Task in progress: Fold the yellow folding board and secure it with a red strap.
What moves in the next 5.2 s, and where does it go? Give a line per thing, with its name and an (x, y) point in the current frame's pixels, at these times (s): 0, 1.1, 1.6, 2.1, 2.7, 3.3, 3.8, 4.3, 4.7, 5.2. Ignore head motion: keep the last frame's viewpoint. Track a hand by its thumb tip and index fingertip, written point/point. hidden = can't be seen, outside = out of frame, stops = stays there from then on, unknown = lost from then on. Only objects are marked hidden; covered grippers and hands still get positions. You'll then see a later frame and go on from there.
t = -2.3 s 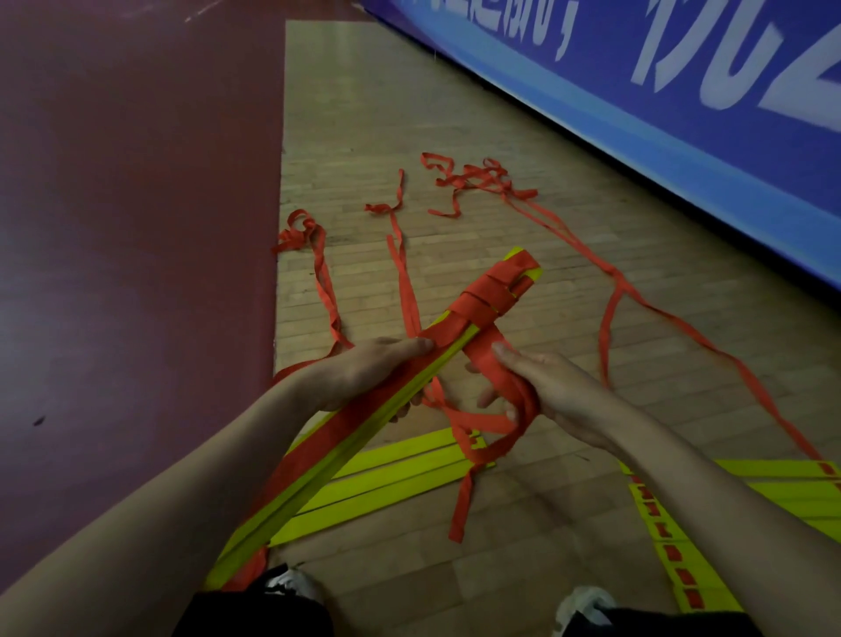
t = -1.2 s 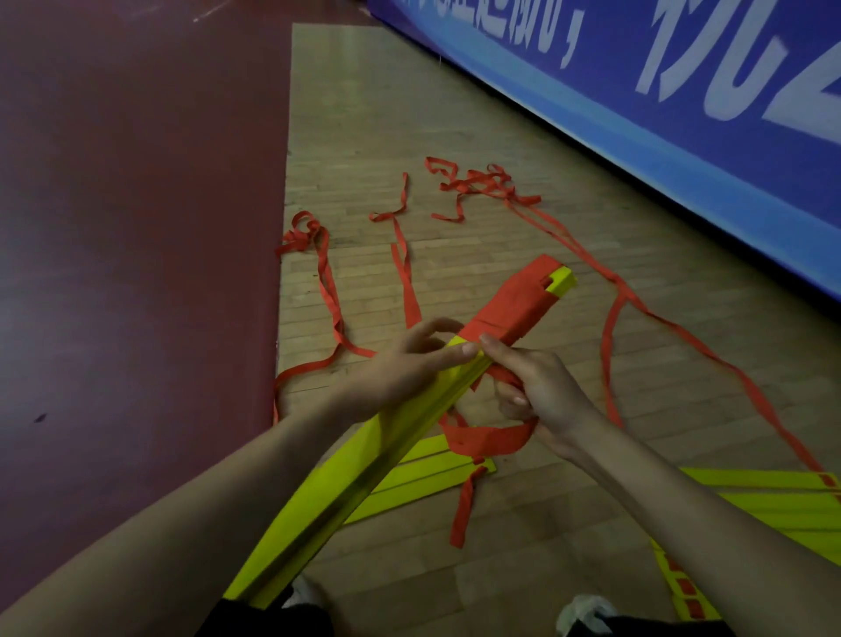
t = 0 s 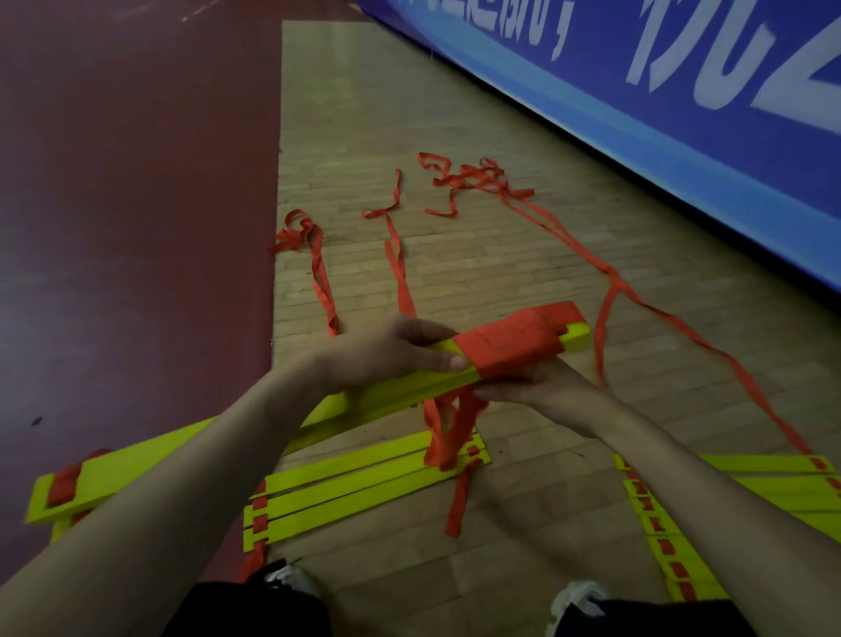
yellow folding slat board: (322, 414) (350, 408) (377, 409) (401, 389) (395, 380) (395, 378) (410, 383) (443, 359) (441, 374) (400, 369)
red strap: (467, 407) (494, 419) (503, 417) (522, 398) (526, 391) (517, 383) (504, 373) (504, 415) (495, 418) (510, 385)
left hand: (461, 361)/(473, 353) (465, 353)/(449, 328) (424, 338)/(435, 350) (441, 346)/(425, 404) (427, 345)/(425, 384) (422, 348)/(420, 365) (448, 354)/(428, 368) (475, 360)/(443, 349) (487, 368)/(456, 365) (425, 345)/(418, 375)
right hand: (478, 394)/(465, 364) (476, 324)/(476, 372) (480, 325)/(474, 366) (490, 341)/(479, 359) (485, 368)/(496, 377) (481, 357)/(489, 362) (470, 362)/(486, 382) (480, 318)/(492, 384) (479, 320)/(485, 349) (488, 367)/(475, 374)

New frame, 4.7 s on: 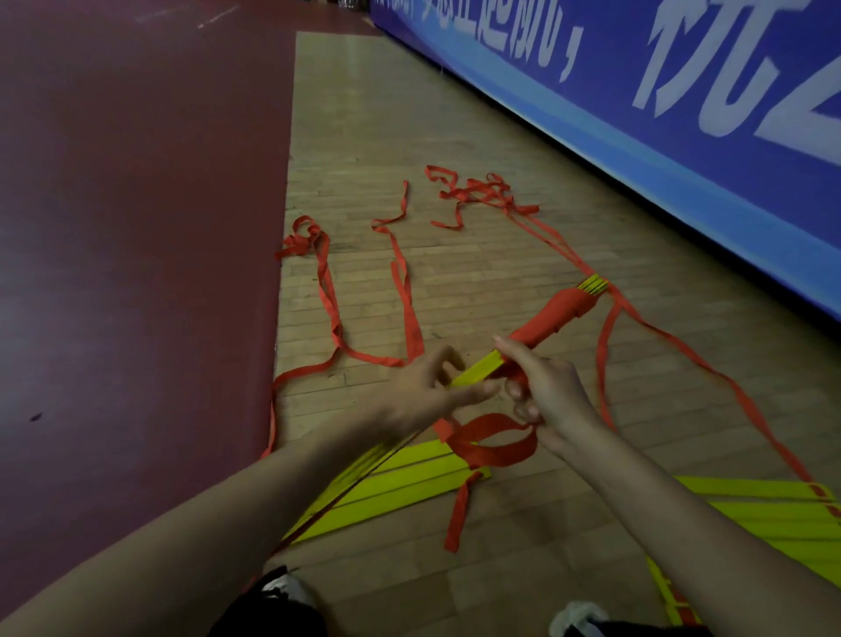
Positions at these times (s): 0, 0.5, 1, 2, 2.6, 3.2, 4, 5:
yellow folding slat board: (453, 387) (414, 381) (406, 389) (460, 377) (446, 384) (430, 361) (425, 392) (429, 397)
red strap: (506, 433) (522, 402) (530, 397) (506, 426) (518, 424) (521, 396) (517, 398) (508, 421)
left hand: (500, 384)/(468, 379) (440, 359)/(431, 388) (446, 361)/(432, 382) (484, 387)/(453, 368) (465, 383)/(466, 395) (446, 353)/(445, 372) (451, 389)/(441, 389) (459, 364)/(456, 407)
right hand: (493, 335)/(497, 365) (500, 382)/(487, 389) (491, 378)/(503, 381) (487, 324)/(496, 354) (502, 322)/(504, 344) (496, 379)/(494, 378) (488, 387)/(492, 400) (483, 341)/(485, 360)

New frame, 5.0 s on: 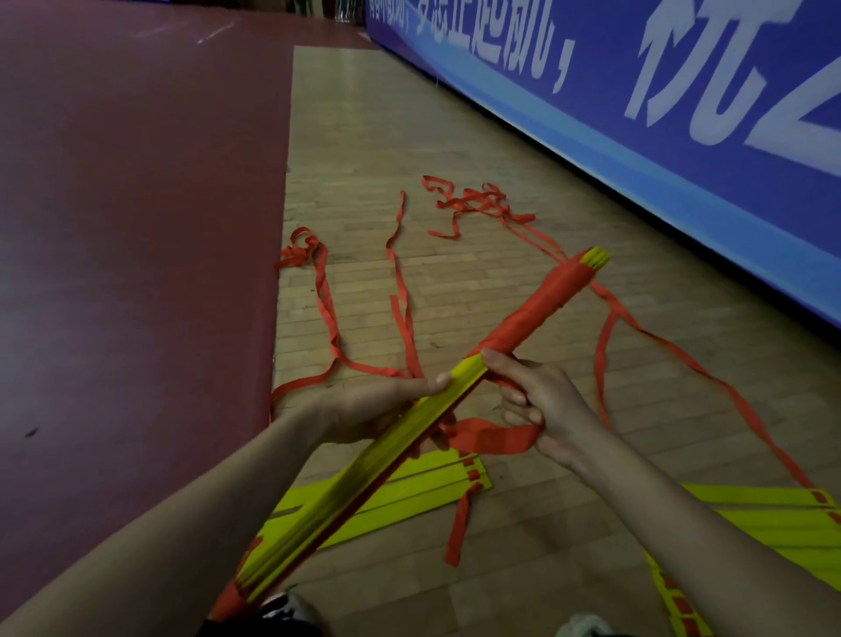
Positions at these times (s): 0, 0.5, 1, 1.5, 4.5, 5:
yellow folding slat board: (427, 410) (419, 375) (418, 374) (455, 375) (456, 378) (449, 368)
red strap: (506, 433) (516, 402) (524, 397) (508, 422) (533, 419) (541, 396)
left hand: (457, 376)/(454, 419) (435, 376)/(441, 387) (434, 382)/(444, 367) (453, 376)/(454, 347) unknown
right hand: (481, 353)/(482, 372) (493, 373)/(476, 385) (485, 374)/(492, 375) (480, 338)/(498, 382) (508, 325)/(512, 345) (502, 356)/(501, 361)

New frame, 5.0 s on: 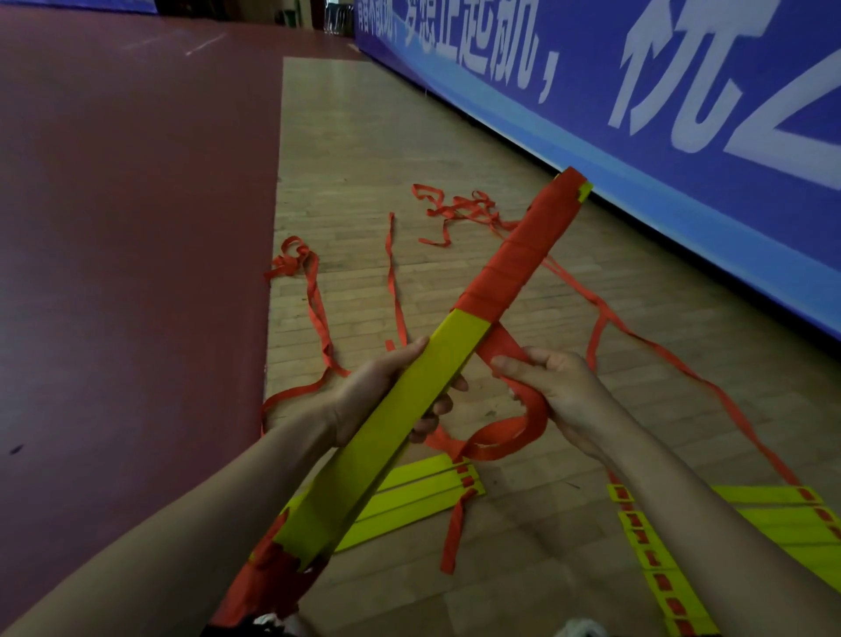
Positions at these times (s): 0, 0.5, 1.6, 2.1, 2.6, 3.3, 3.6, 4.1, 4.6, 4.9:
yellow folding slat board: (438, 374) (432, 364) (457, 355) (439, 347) (423, 341) (462, 364) (473, 364) (482, 355) stops
red strap: (528, 401) (532, 399) (523, 414) (518, 398) (529, 391) (513, 433) (505, 434) (513, 426) (514, 423) (524, 412)
right hand: (490, 362)/(489, 367) (489, 366)/(499, 375) (499, 330)/(498, 346) (484, 374)/(486, 382) (486, 361)/(492, 362) (482, 345)/(497, 389) (478, 335)/(508, 380) (491, 329)/(490, 356) (498, 324)/(494, 346) (496, 352)/(482, 365)

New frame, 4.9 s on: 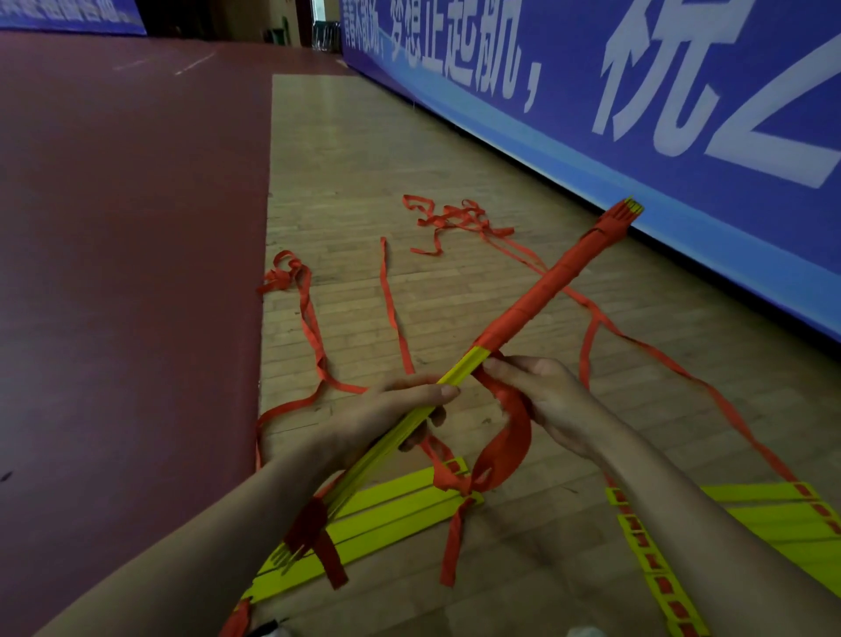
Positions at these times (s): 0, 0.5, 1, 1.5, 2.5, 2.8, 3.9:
yellow folding slat board: (467, 365) (436, 341) (462, 364) (473, 374) (450, 365) (449, 357) (497, 349)
red strap: (513, 420) (520, 401) (516, 441) (509, 445) (514, 418) (513, 411) (518, 436)
left hand: (460, 391)/(461, 397) (429, 367)/(445, 366) (470, 404)/(439, 379) (469, 400)/(460, 362) (450, 407)/(455, 388) (450, 402)/(459, 374) (472, 376)/(459, 368)
right hand: (483, 361)/(470, 375) (483, 373)/(497, 387) (469, 358)/(498, 380) (475, 349)/(486, 377) (480, 397)/(483, 396) (483, 382)/(491, 387) (486, 347)/(495, 378)

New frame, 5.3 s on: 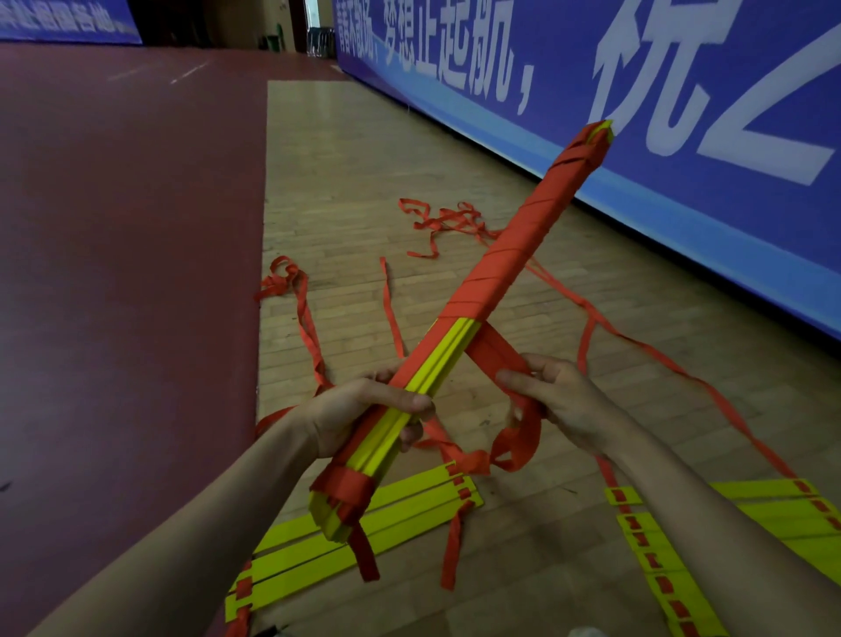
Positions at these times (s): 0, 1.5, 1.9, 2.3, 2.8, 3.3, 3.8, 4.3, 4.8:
yellow folding slat board: (463, 322) (496, 348) (515, 333) (500, 331) (469, 330) (450, 335) (468, 339) (499, 334) (484, 325)
red strap: (523, 401) (532, 447) (540, 442) (547, 433) (537, 417) (535, 415) (525, 439) (513, 446) (510, 439)
left hand: (434, 409)/(431, 391) (473, 400)/(482, 370) (482, 385)/(485, 356) (463, 406)/(475, 401) (451, 381)/(454, 383) (446, 389)/(449, 366) (457, 403)/(454, 365) unknown
right hand: (497, 378)/(493, 377) (483, 354)/(511, 391) (488, 350)/(506, 378) (496, 364)/(498, 372) (488, 382)/(485, 382) (489, 366)/(494, 375) (492, 348)/(494, 388) (474, 348)/(504, 392) (483, 338)/(480, 363)

